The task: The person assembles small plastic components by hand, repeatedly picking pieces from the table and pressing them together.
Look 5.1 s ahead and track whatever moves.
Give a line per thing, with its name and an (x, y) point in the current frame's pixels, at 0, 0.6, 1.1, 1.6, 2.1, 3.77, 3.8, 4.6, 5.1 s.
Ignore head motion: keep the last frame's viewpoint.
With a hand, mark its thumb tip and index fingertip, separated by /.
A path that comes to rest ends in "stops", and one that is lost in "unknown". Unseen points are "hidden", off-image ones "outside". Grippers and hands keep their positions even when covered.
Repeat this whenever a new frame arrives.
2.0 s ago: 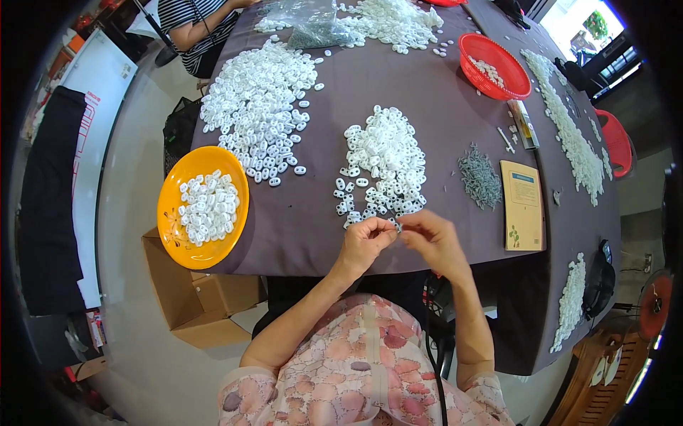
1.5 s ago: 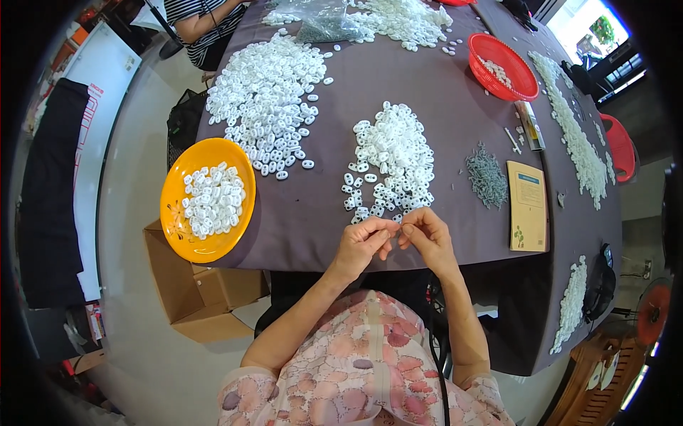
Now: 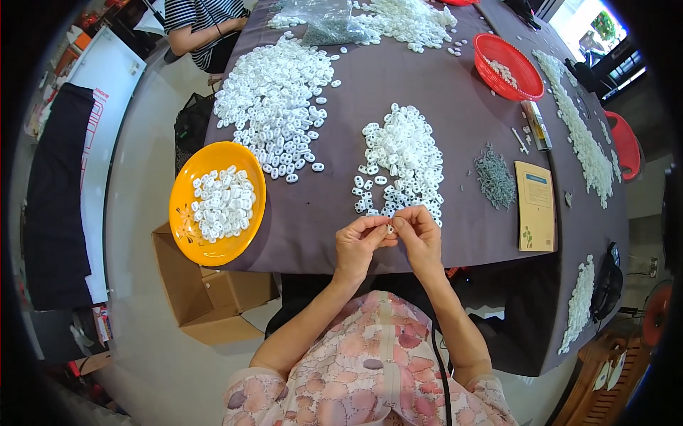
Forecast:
small white plastic insert: (390, 229) (388, 224) (384, 231) (390, 236) (388, 234) (357, 234) (357, 235) (374, 234) (376, 236)
left hand: (385, 223)/(389, 218) (382, 229)/(383, 223) (384, 236)/(381, 225) (384, 240)/(387, 233) (384, 236)/(387, 236) (353, 233)/(355, 233) (353, 233)/(356, 233) (370, 233)/(372, 233) (371, 233)/(373, 233)
right hand: (398, 218)/(399, 218) (393, 223)/(394, 222) (392, 230)/(392, 230) (398, 232)/(397, 232) (398, 234)/(397, 233) (373, 183)/(376, 181) (368, 182)/(372, 179) (389, 226)/(387, 215) (386, 228)/(385, 220)

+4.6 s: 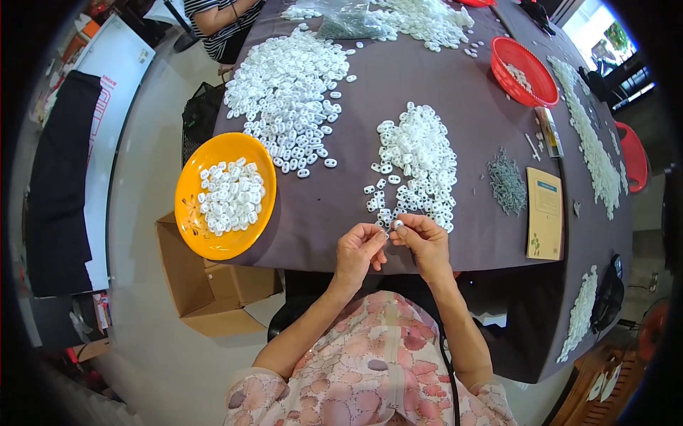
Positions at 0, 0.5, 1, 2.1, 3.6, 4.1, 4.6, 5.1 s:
white oval plastic shell: (398, 224) (393, 225) (389, 230) hidden (386, 233) (375, 241) (382, 241) hidden
left hand: (381, 232)/(383, 232) (382, 233)/(384, 233) (383, 235)/(385, 234) (394, 243)/(395, 237) (378, 230)/(380, 235) (366, 233)/(369, 240) (373, 232)/(376, 239) (242, 199)/(244, 199)
right hand: (400, 227)/(399, 216) (397, 229)/(397, 220) (394, 233)/(393, 224) (404, 247)/(400, 240) (396, 250)/(397, 230) (380, 250)/(376, 229) (385, 248)/(382, 229) (474, 197)/(475, 193)

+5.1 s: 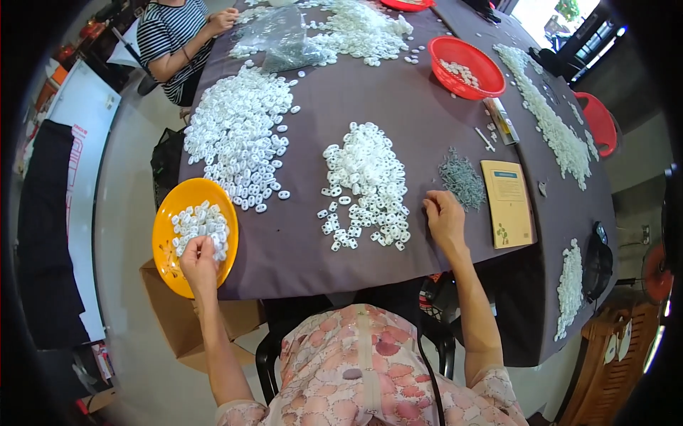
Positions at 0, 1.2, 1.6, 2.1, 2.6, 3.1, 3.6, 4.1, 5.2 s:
small white plastic insert: hidden hidden (353, 252) (352, 251) (352, 256) (354, 259) (347, 249) (344, 243) (340, 244)
tiny gray metal spring: hidden hidden hidden (360, 253) (357, 260) (357, 260) (349, 251) (346, 244) hidden
left hand: (211, 238)/(214, 239) (336, 208)/(334, 202) (350, 249)/(345, 247) (348, 255)/(351, 249) (349, 256)/(351, 252) (353, 257)/(354, 253) (344, 248)/(346, 244) (341, 244)/(344, 240) (336, 245)/(337, 241)
right hand: (429, 201)/(430, 197) (435, 214)/(434, 210) (388, 244)/(385, 243) (369, 252)/(365, 249) (365, 258)/(361, 254) (365, 257)/(361, 254) (356, 249)/(353, 245) (351, 245)/(349, 240) (357, 230)/(357, 227)

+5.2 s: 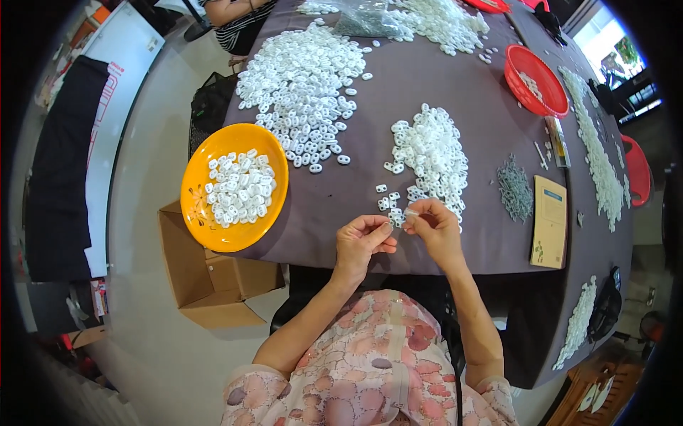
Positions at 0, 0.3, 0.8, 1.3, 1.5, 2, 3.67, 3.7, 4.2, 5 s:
small white plastic insert: (392, 225) (404, 228) (405, 234) (408, 237) (408, 236) (406, 238) hidden hidden hidden hidden
white oval plastic shell: (411, 212) (413, 231) (424, 227) (414, 231) (412, 231) (411, 233) hidden hidden hidden hidden
left hand: (387, 224)/(388, 220) (398, 228)/(400, 223) (401, 233)/(402, 229) (404, 235)/(406, 233) (405, 236)/(406, 234) (403, 236)/(406, 230) (412, 250)/(412, 247) (412, 250)/(412, 247) (411, 251)/(412, 247) (243, 189)/(239, 181)
right hand: (411, 214)/(412, 211) (413, 233)/(409, 226) (425, 230)/(421, 219) (420, 234)/(411, 224) (418, 234)/(410, 224) (417, 232)/(415, 226) (423, 256)/(419, 247) (423, 256)/(419, 248) (421, 255)/(418, 249) (425, 249)/(423, 244)

